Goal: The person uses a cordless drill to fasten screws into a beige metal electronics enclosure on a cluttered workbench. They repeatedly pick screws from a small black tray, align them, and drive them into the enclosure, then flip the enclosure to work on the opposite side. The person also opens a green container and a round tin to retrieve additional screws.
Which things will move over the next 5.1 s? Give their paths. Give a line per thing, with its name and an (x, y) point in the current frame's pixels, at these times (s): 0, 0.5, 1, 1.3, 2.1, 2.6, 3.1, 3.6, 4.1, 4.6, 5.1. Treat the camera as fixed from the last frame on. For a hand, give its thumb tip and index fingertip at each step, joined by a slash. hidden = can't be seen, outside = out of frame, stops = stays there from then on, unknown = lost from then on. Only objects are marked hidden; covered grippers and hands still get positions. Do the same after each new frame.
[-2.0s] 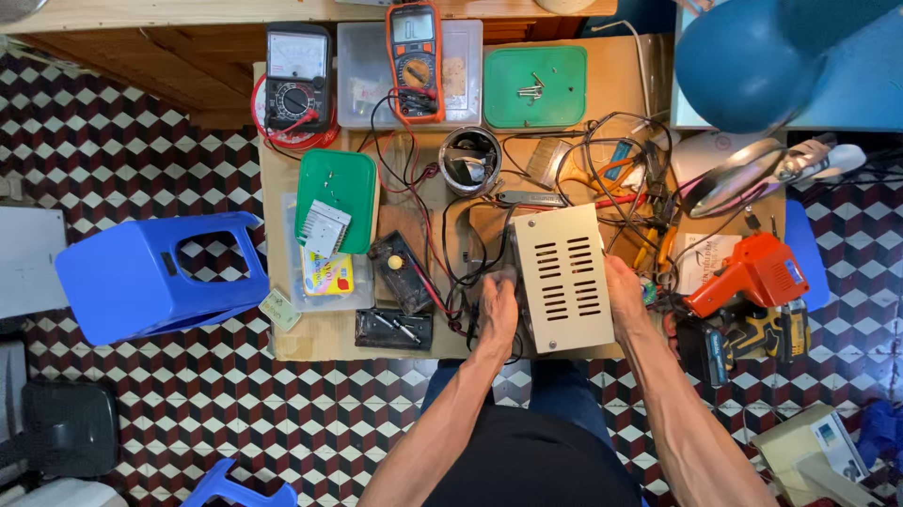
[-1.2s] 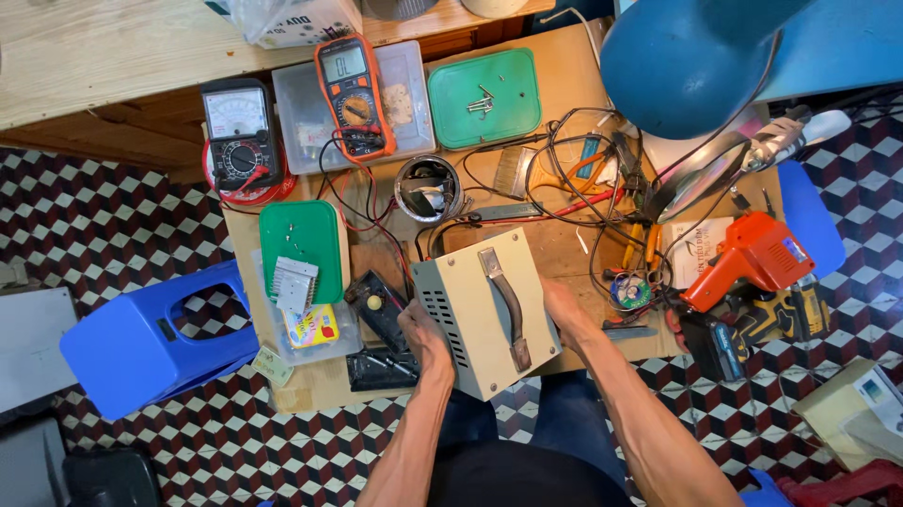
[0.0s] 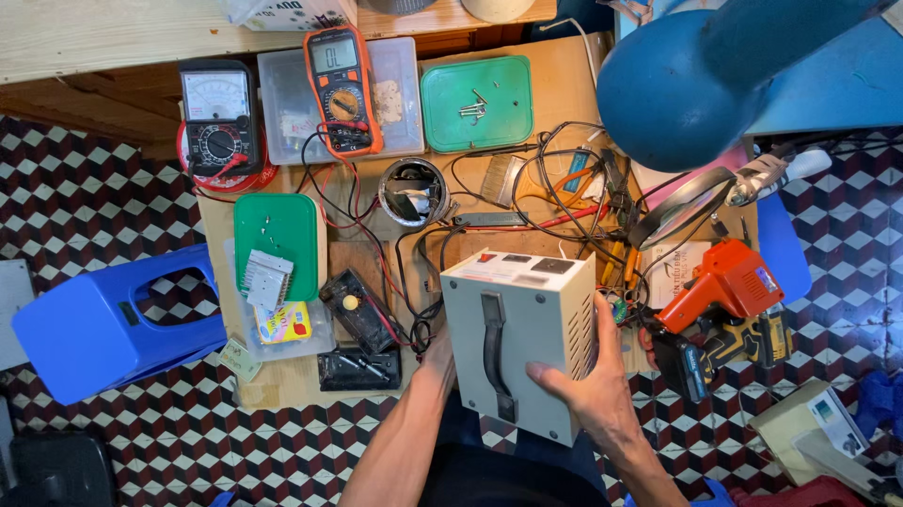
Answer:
beige vented metal enclosure: (519, 338) (509, 314) (496, 302) (500, 310) (500, 299) (498, 297) (499, 309) (505, 302) (513, 301) (487, 288) (487, 288)
yellow and black cordless drill: (736, 345) (736, 345) (736, 345) (736, 345) (736, 345) (736, 345) (736, 345) (736, 345) (736, 345) (750, 327) outside
left hand: (482, 295)/(501, 297) (441, 295)/(456, 292) (417, 283)/(423, 277) (485, 241)/(479, 236) (496, 238)/(487, 236) (497, 236)/(489, 238) (506, 243)/(500, 242) (512, 229)/(504, 230) (549, 235)/(537, 230) (641, 316)/(634, 309) (609, 301)/(619, 297)
right hand: (535, 372)/(595, 291) (486, 340)/(565, 285) (455, 345)/(523, 288) (555, 324)/(561, 306) (556, 367)/(550, 351) (559, 358)/(555, 350) (606, 365)/(604, 354) (623, 320)/(617, 309) (748, 338)/(748, 339) (721, 312)/(720, 313) (894, 411)/outside

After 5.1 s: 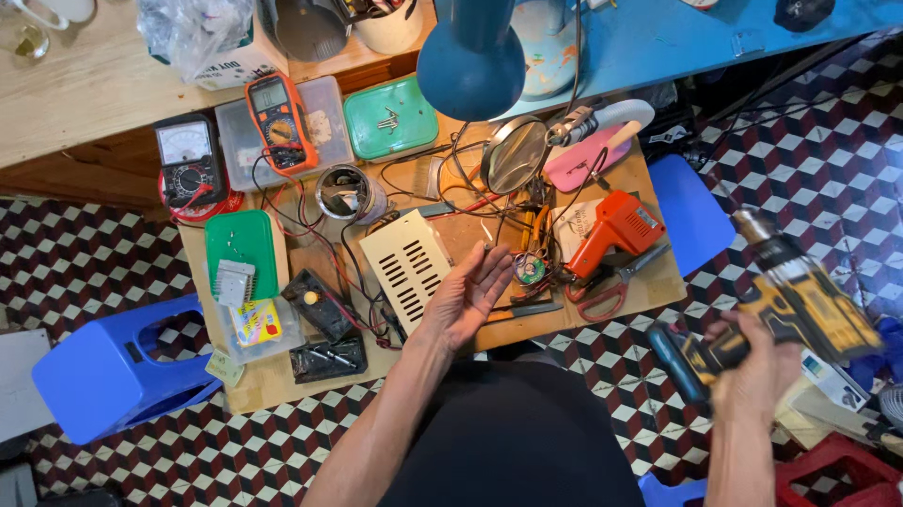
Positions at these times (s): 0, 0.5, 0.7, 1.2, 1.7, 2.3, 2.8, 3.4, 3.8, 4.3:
yellow and black cordless drill: (783, 317) (568, 385) (543, 391) (532, 405) (511, 398) (503, 368) (504, 289) (503, 266) (487, 251) (482, 247)
left hand: (477, 249)/(490, 248) (432, 272)/(443, 269) (407, 283)/(418, 278) (396, 292)/(409, 288) (411, 278)/(429, 282) (388, 272)/(394, 256) (431, 261)/(376, 225) (418, 252)/(377, 223) stops
right hand: (742, 315)/(756, 305) (536, 400)/(539, 387) (514, 407)/(517, 391) (503, 421)/(510, 399) (481, 416)/(490, 390) (465, 387)/(474, 367) (479, 320)/(484, 309) (482, 303)/(490, 281) (466, 289)/(474, 269) (458, 283)/(468, 265)

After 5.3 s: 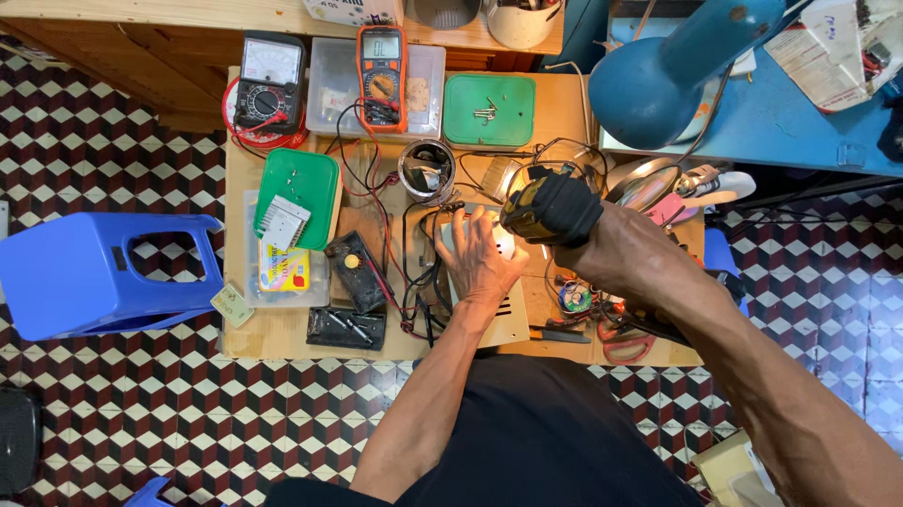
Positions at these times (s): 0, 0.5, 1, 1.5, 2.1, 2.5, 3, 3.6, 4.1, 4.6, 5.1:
beige vented metal enclosure: (488, 282) (486, 284) (489, 284) (487, 282) (487, 278) (495, 281) (473, 284) (477, 262) stops
yellow and black cordless drill: (564, 214) (558, 204) (552, 198) (555, 198) (634, 224) (660, 417) (600, 419) (477, 409) (411, 409) stops
left hand: (515, 250)/(485, 215) (516, 251)/(486, 214) (519, 250)/(488, 213) (516, 249)/(489, 214) (518, 265)/(487, 209) (517, 350)/(517, 306) (499, 350)/(486, 309) (316, 370)/(312, 361) (316, 338)/(323, 317) (328, 334)/(336, 317) (328, 335)/(333, 312)
right hand: (567, 247)/(576, 239) (558, 239)/(570, 227) (554, 236)/(566, 218) (553, 229)/(568, 209) (607, 263)/(615, 219) (622, 433)/(636, 404) (568, 443)/(574, 415) (453, 438)/(463, 406) (387, 434)/(402, 417) (390, 441)/(411, 426) (390, 438)/(412, 426)

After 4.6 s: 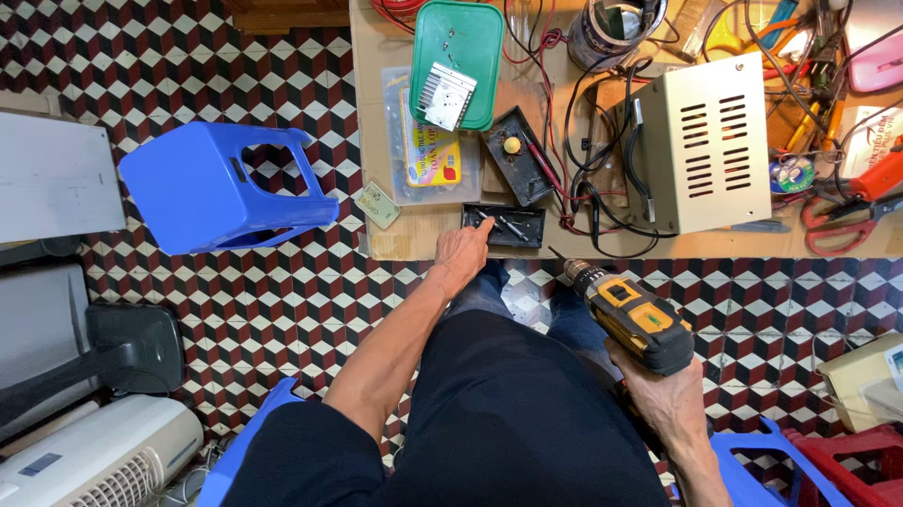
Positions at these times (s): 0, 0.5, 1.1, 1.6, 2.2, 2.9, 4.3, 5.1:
beige vented metal enclosure: (703, 145) (703, 145) (703, 145) (703, 145) (703, 145) (703, 145) (715, 172) (720, 155)
yellow and black cordless drill: (638, 324) (631, 321) (622, 292) (619, 284) (632, 284) (635, 295) (858, 146) (836, 128)
silver finned heat sink: (446, 96) (446, 96) (446, 96) (446, 96) (446, 96) (446, 96) (446, 96) (451, 117)
left hand: (483, 241)/(489, 223) (482, 243)/(483, 218) (474, 229)/(473, 216) (505, 229)/(507, 218) (501, 229)/(504, 216) (475, 236)/(467, 245) (702, 232)/(701, 187) (471, 140)/(421, 99)
right hand: (610, 350)/(623, 336) (606, 348)/(621, 336) (595, 312)/(603, 299) (589, 303)/(592, 297) (598, 301)/(601, 297) (605, 314)/(609, 307) (824, 140)/(793, 138) (859, 195)/(875, 178)

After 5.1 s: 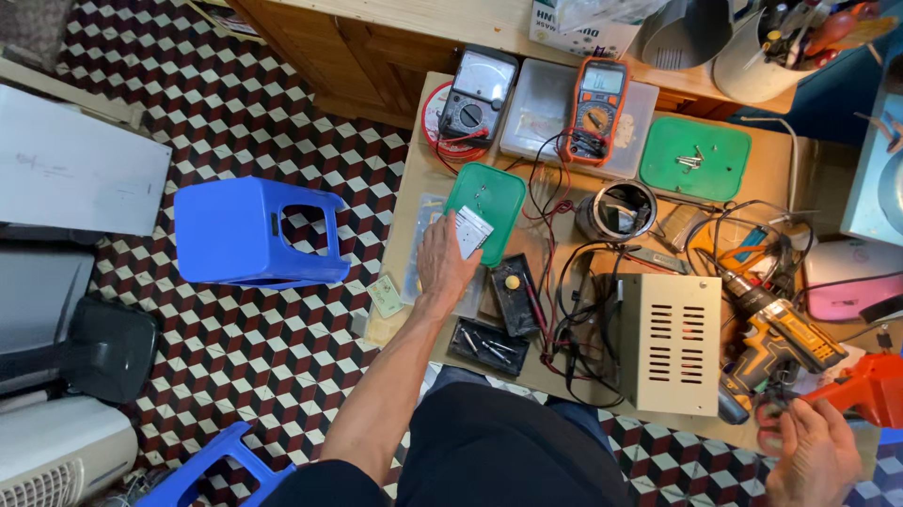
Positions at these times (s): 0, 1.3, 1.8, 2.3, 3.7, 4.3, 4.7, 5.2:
silver finned heat sink: (470, 231) (564, 107) (545, 109) stops
black analog multimeter: (476, 96) (476, 96) (476, 96) (476, 96) (476, 96) (491, 87) (482, 90) (422, 180)
left hand: (481, 254)/(449, 209) (571, 126)/(554, 76) (446, 214)/(441, 199) (454, 227)/(451, 205) (480, 206)/(472, 196) (508, 135)/(465, 72) (499, 130)/(451, 72) (455, 202)/(394, 171)
right hand: (800, 410)/(816, 397) (595, 398)/(624, 376) (524, 255)/(535, 238) (503, 197)/(493, 171) (498, 204)/(495, 200) (522, 217)/(513, 215) (540, 223)/(528, 221) (523, 223)/(512, 223)

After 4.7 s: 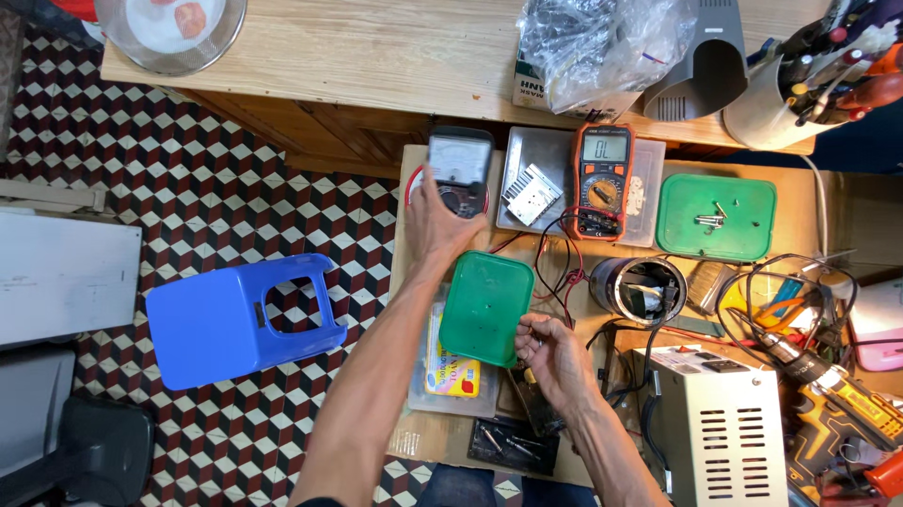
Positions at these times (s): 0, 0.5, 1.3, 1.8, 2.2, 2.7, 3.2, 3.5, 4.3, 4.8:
black analog multimeter: (457, 175) (404, 285) (316, 226) (349, 348) (422, 369) (449, 374) stops
round red tin with picture lid: (443, 196) (443, 196) (443, 196) (443, 196) (443, 196) (443, 196) (451, 199) (459, 190) (512, 325) (523, 322)
left hand: (482, 221)/(420, 163) (443, 314)/(373, 282) (348, 272)/(294, 238) (399, 387)/(319, 343) (472, 394)/(390, 372) (442, 223)/(420, 229) (427, 200)/(427, 205) (432, 198)/(428, 202) (473, 320)/(465, 300) (556, 348)/(524, 257)
right hand: (539, 322)/(526, 320) (520, 321)/(508, 322) (506, 343)/(496, 342) (508, 341)/(498, 340) (510, 337)/(500, 337) (529, 354)/(520, 353) (538, 359)/(527, 358) (538, 353)/(527, 353) (574, 337)/(563, 332) (574, 331)/(562, 336)

